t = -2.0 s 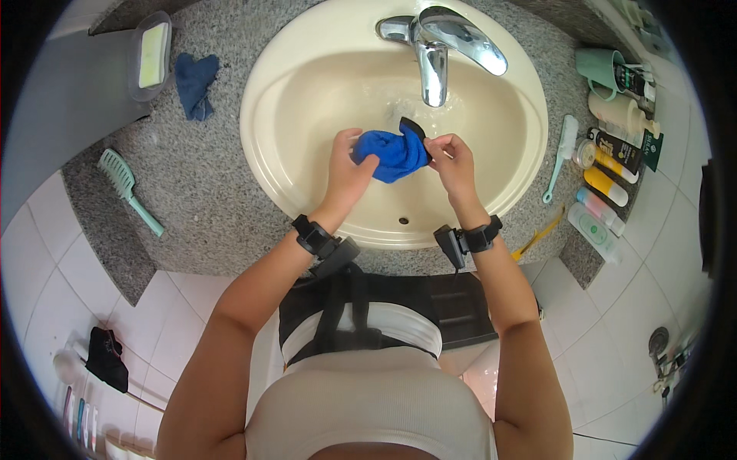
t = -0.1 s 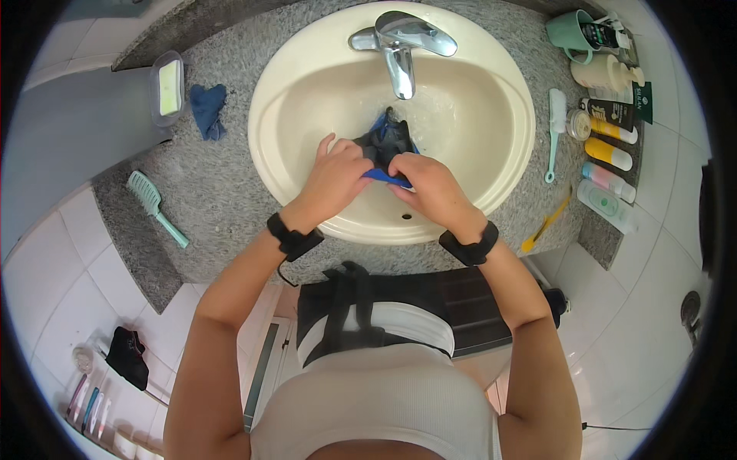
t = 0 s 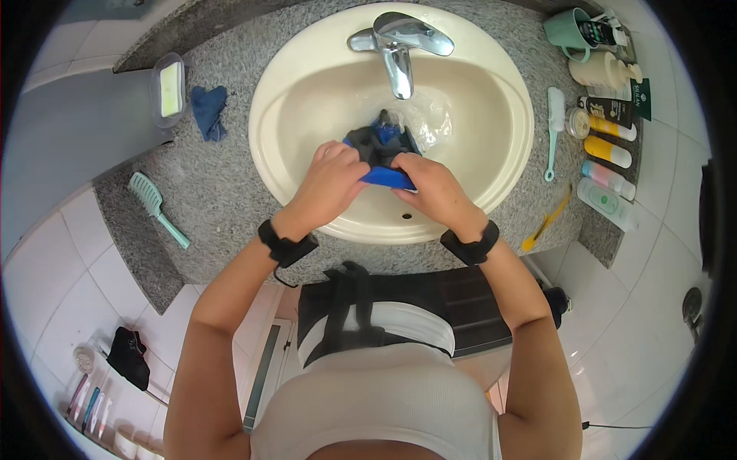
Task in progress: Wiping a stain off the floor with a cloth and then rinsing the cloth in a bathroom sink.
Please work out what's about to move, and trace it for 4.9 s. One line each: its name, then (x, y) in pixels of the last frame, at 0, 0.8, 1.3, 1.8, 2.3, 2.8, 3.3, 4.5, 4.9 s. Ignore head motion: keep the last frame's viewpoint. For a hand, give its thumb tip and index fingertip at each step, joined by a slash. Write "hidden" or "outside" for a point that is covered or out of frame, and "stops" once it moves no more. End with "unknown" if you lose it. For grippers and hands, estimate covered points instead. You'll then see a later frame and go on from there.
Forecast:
blue and gray two-sided cloth: (383, 149) (395, 159) (398, 125) (389, 126) (391, 126) (402, 143) (392, 205) (380, 135) (381, 135)
left hand: (364, 185)/(364, 176) (312, 182)/(324, 155) (353, 147)/(353, 137) (372, 145)/(372, 134) (365, 147)/(367, 131) (329, 162)/(323, 149) (283, 181)/(274, 165) (366, 138)/(368, 128) (363, 167)/(359, 143)
right hand: (402, 191)/(400, 173) (476, 169)/(478, 155) (442, 154)/(436, 144) (406, 134)/(402, 123) (422, 138)/(415, 133) (476, 157)/(470, 146) (528, 209)/(528, 194) (401, 133)/(396, 128) (376, 175)/(366, 158)

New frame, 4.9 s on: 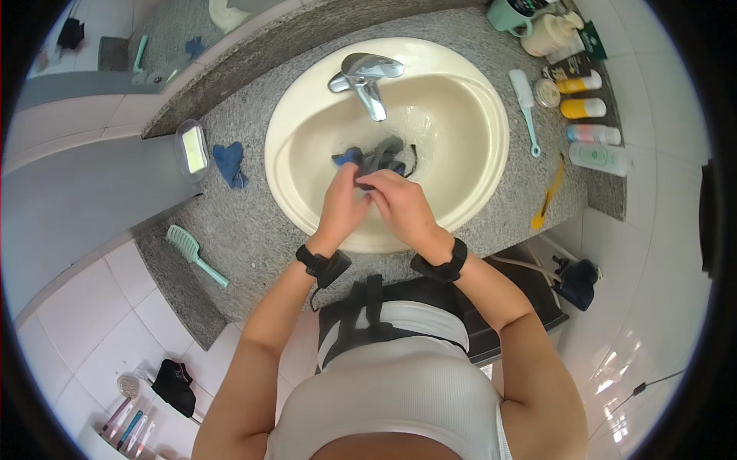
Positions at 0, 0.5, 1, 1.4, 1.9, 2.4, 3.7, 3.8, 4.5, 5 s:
blue and gray two-sided cloth: (375, 160) (348, 190) (367, 160) (382, 158) (390, 186) (388, 171) (364, 175) (362, 175) (363, 174) (378, 188)
left hand: (368, 191)/(360, 171) (337, 210)/(337, 196) (338, 180)/(327, 172) (382, 171)/(370, 131) (376, 170)/(381, 159) (377, 166)/(388, 154) (345, 177)/(349, 165) (341, 178)/(346, 165) (337, 173)/(348, 161) (356, 177)/(361, 169)
right hand: (377, 192)/(365, 180) (354, 199)/(361, 162) (391, 167)/(392, 145) (387, 172)/(392, 143) (409, 160)/(393, 164) (381, 189)/(381, 176) (415, 136)/(404, 81) (410, 117)/(388, 65) (409, 113)/(387, 64) (387, 139)/(372, 157)

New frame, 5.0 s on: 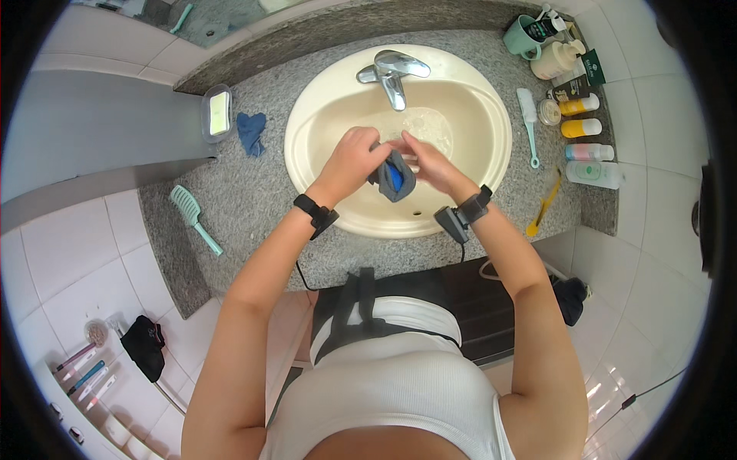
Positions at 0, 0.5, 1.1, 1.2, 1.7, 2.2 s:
blue and gray two-sided cloth: (393, 174) (404, 181) (394, 163) (395, 163) (393, 169) (428, 193)
left hand: (375, 160)/(382, 151) (389, 164)/(399, 155) (388, 156)/(388, 155) (389, 156)/(389, 155) (385, 164)/(390, 157) (330, 189)/(326, 161)
right hand: (407, 132)/(390, 149) (388, 180)/(392, 183) (393, 172)/(400, 166) (393, 169)/(400, 165) (395, 176)/(400, 174) (430, 207)/(440, 173)

